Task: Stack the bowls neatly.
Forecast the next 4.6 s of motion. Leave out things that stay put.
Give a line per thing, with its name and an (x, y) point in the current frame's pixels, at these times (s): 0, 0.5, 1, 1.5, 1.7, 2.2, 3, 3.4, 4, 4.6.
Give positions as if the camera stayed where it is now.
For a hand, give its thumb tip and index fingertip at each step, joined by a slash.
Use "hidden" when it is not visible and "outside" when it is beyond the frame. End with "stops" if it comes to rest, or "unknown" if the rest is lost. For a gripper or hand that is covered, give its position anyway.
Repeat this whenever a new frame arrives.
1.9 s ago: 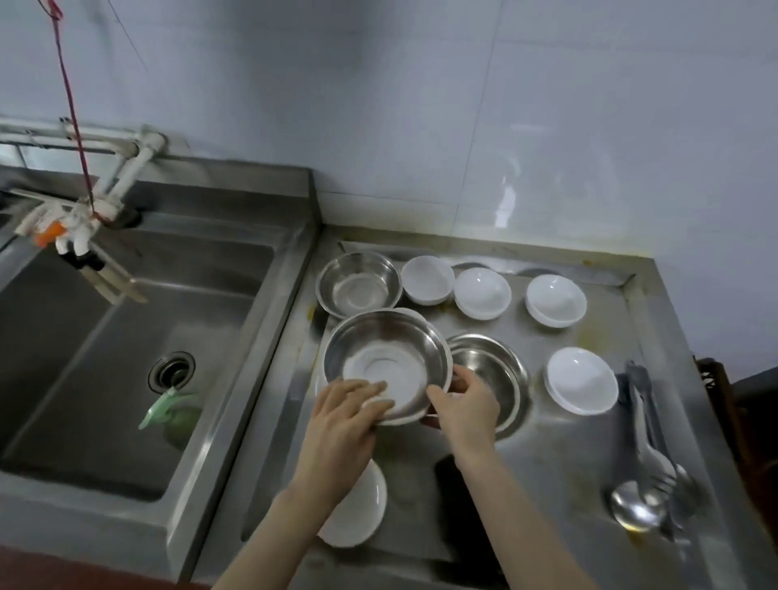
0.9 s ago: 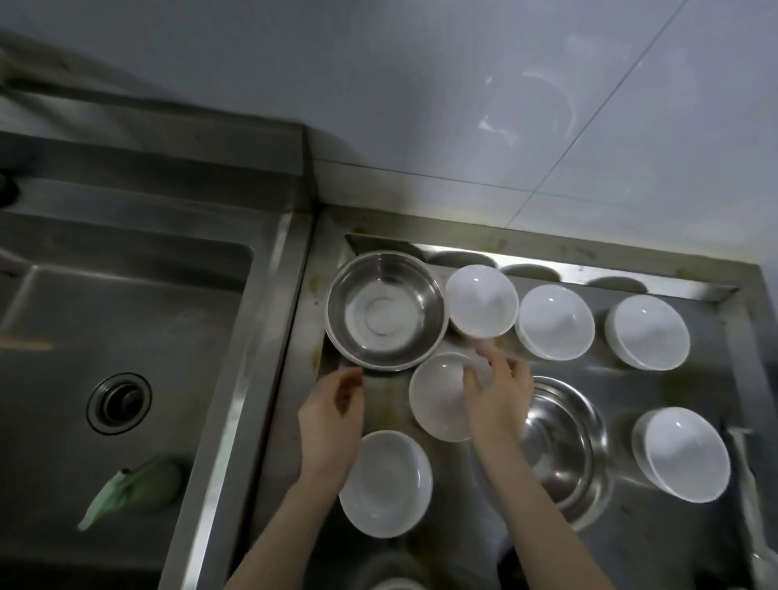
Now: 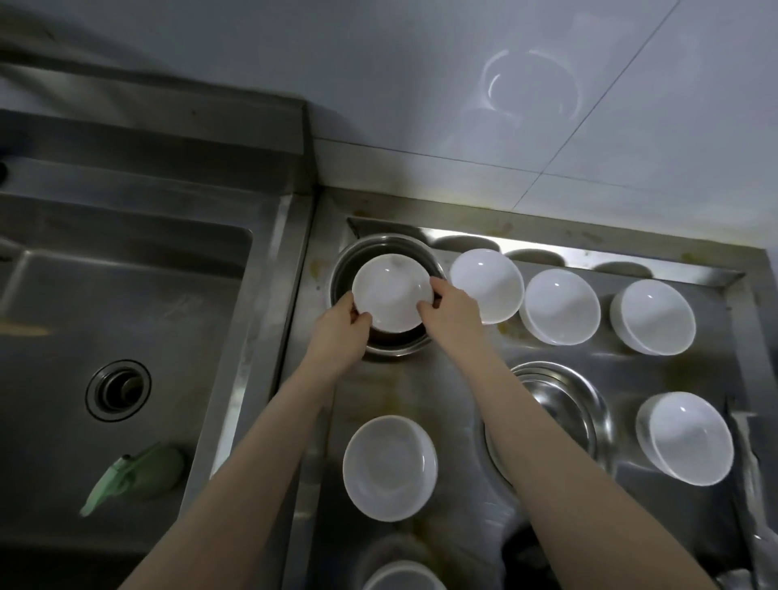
white ceramic bowl: (389, 467) (389, 470) (397, 304) (399, 322) (399, 322) (399, 322) (399, 322) (399, 322) hidden hidden
white ceramic bowl: (404, 578) (404, 578) (404, 578) (404, 578) (404, 578) (408, 570) (395, 280) stops
white ceramic bowl: (686, 438) (686, 438) (686, 438) (686, 438) (686, 438) (686, 438) (686, 438) (686, 438) (674, 434) (680, 420)
left hand: (364, 312)/(369, 299) (345, 475)/(349, 453) (356, 323)/(356, 299) (349, 373)/(350, 347) (337, 540)/(347, 518) outside (362, 302)/(351, 272) (364, 322)/(361, 294) (627, 435)/(618, 416) (670, 440)/(659, 407)
right hand: (423, 300)/(425, 281) (426, 472)/(421, 458) (433, 318)/(437, 294) (438, 353)/(440, 336) (436, 534)/(428, 513) outside (434, 291)/(433, 265) (467, 324)/(464, 309) (717, 456)/(736, 432) (727, 440)/(734, 408)

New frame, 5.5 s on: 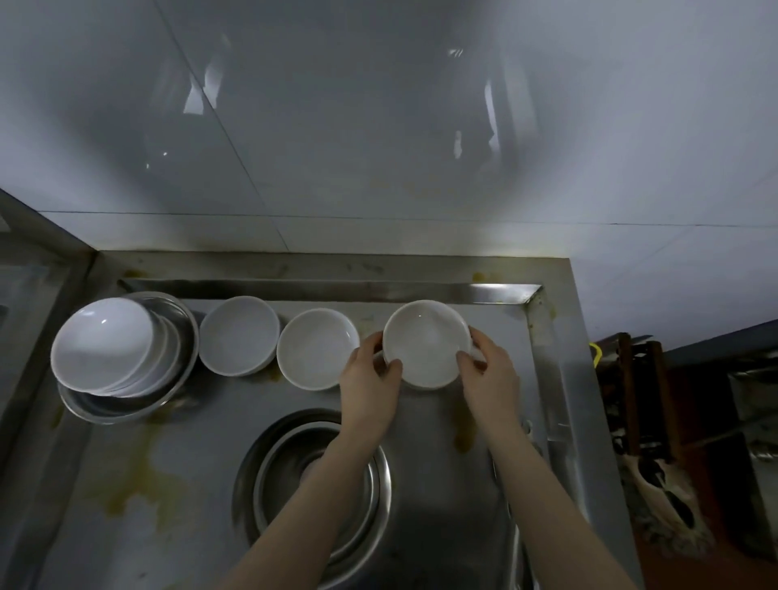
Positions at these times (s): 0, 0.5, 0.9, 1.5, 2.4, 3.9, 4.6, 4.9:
white ceramic bowl: (427, 343) (334, 332) (314, 341) (314, 345) (32, 331) (39, 326) hidden hidden
white ceramic bowl: hidden hidden hidden (319, 378) (52, 373) hidden hidden hidden
white ceramic bowl: (317, 348) (317, 348) (319, 364) (321, 390) (66, 384) hidden hidden hidden
white ceramic bowl: (238, 336) (238, 336) (238, 336) (238, 336) (238, 336) (236, 329) (12, 320) (12, 317)
left hand: (398, 359)/(388, 334) (284, 349)/(280, 333) (267, 358)/(264, 348) (268, 361)/(275, 352) outside (181, 376)/(178, 354) outside outside
right hand: (461, 351)/(467, 326) (372, 331)/(374, 303) (353, 335)/(353, 310) (351, 342)/(342, 334) (84, 320)/(58, 330) (260, 353)/(288, 320) (45, 342)/(66, 288) (46, 341)/(71, 287)

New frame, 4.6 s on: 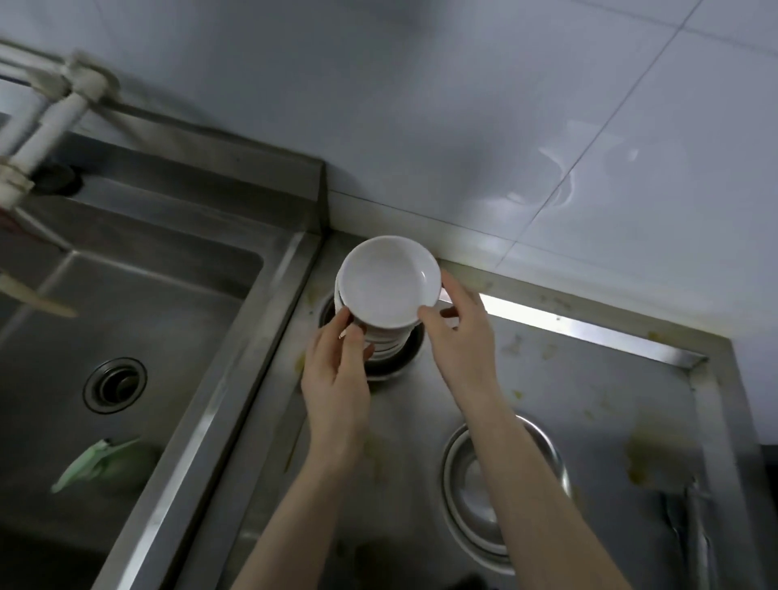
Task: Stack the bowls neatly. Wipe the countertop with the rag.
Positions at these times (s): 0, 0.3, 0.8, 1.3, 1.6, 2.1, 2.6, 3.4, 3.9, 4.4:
black rag with yellow trim: (468, 583) (468, 583) (468, 583) outside (408, 462) (365, 560) outside outside (332, 370) (348, 418)
left hand: (351, 327)/(352, 298) (346, 326)/(342, 295) (298, 504)/(305, 475) outside outside/(175, 558) outside/(185, 551) outside/(181, 547) outside/(182, 550) (206, 493)/(212, 445) (264, 451)/(271, 417)
right hand: (424, 306)/(438, 268) (419, 305)/(434, 267) (460, 530)/(464, 493) outside (380, 559)/(385, 508) outside outside outside (269, 398)/(289, 371) (302, 445)/(313, 410)

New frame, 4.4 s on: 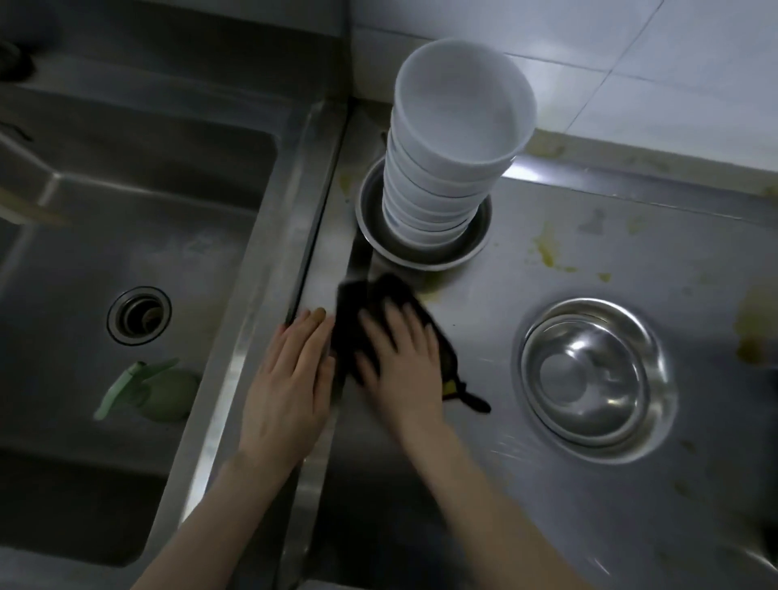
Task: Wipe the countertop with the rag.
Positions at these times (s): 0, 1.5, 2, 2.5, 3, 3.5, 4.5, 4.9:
black rag with yellow trim: (393, 332) (544, 415) (715, 522) (724, 556) outside outside (772, 464) (759, 282)
left hand: (325, 353)/(325, 317) (371, 374)/(366, 339) (468, 471)/(461, 429) (541, 508)/(519, 459) (555, 516)/(531, 458) outside/(568, 543) (620, 444)/(608, 406) (648, 350)/(641, 317)
right hand: (363, 349)/(368, 311) (512, 391)/(534, 366) (647, 491)/(660, 458) (639, 550)/(635, 500) outside/(648, 542) outside (678, 454)/(695, 417) (701, 278)/(716, 261)

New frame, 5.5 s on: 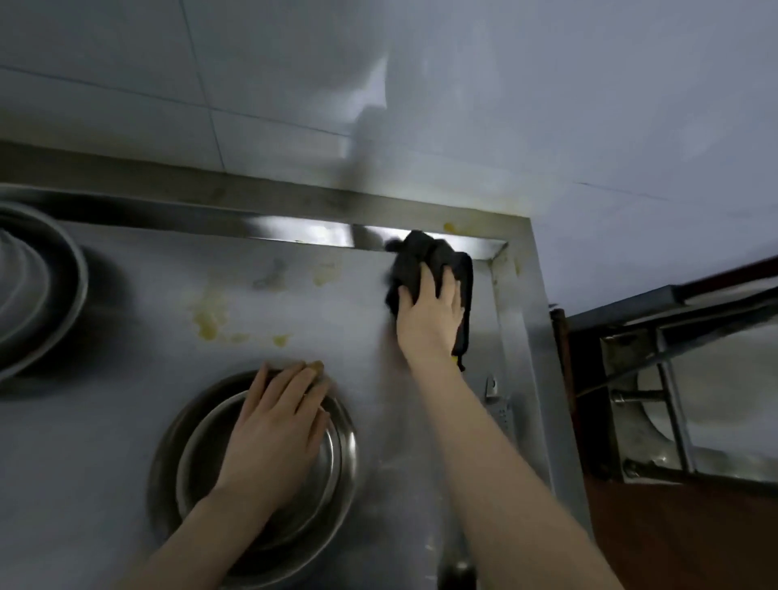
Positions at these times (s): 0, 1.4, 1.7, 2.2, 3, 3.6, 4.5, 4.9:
black rag with yellow trim: (430, 290) (390, 230) (514, 246) (521, 250) (394, 290) (407, 280) (106, 188) (365, 223)
left hand: (319, 411)/(319, 384) (401, 348)/(399, 328) (405, 346)/(401, 328) (406, 347)/(403, 328) (134, 441)/(119, 417) (135, 444)/(120, 416) (186, 346)/(177, 313) (184, 343)/(174, 312)
right hand: (403, 288)/(423, 264) (393, 253)/(377, 220) (506, 241)/(515, 226) (514, 248)/(525, 230) (376, 308)/(377, 280) (383, 281)/(401, 262) (95, 208)/(53, 161) (347, 241)/(346, 204)

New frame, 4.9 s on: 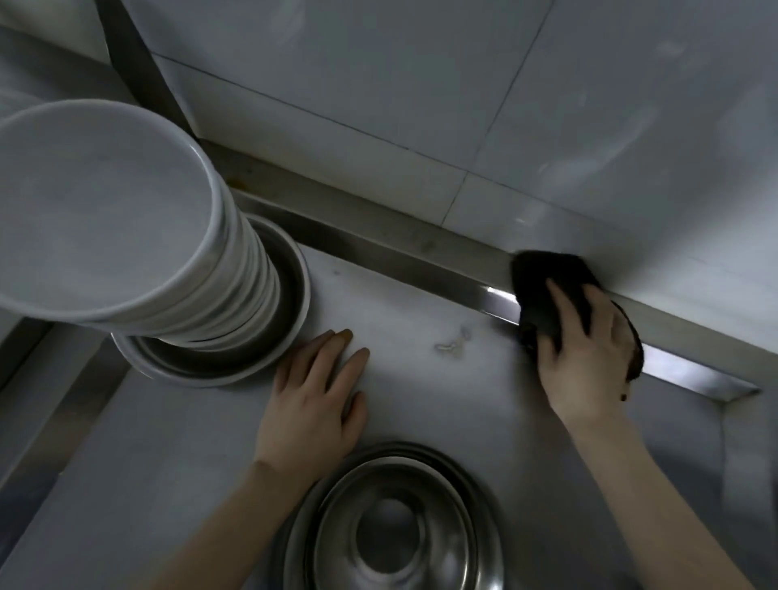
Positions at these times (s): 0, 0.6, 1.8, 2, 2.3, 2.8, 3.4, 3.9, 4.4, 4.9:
black rag with yellow trim: (571, 314) (641, 344) outside outside outside outside stops
left hand: (357, 391)/(354, 353) (360, 393)/(353, 353) (356, 405)/(355, 358) (297, 474)/(303, 424) outside outside outside outside outside outside
right hand: (548, 331)/(556, 288) (622, 359)/(631, 316) outside outside outside outside outside outside outside outside

